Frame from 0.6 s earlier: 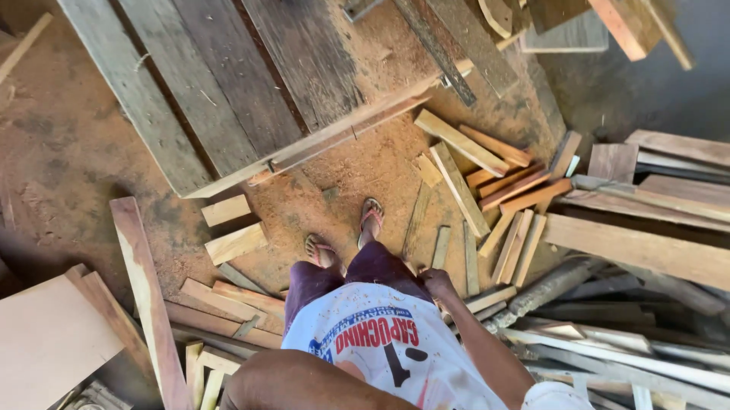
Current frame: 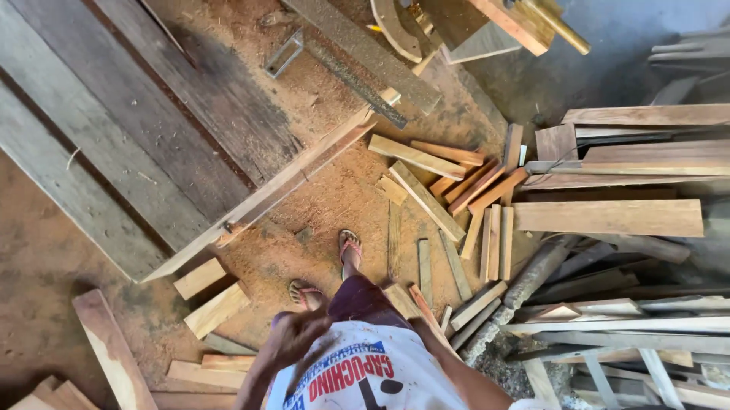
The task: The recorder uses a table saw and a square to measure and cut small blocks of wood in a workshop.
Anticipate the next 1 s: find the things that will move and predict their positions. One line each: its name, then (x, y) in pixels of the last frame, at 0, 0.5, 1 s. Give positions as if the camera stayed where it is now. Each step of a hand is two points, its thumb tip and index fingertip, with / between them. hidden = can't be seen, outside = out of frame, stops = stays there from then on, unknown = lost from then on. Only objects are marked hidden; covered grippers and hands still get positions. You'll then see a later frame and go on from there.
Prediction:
left hand: (327, 326)/(322, 334) (286, 334)/(285, 340) (278, 334)/(277, 335)
right hand: (408, 321)/(401, 323) (404, 297)/(399, 301) (414, 214)/(412, 220)

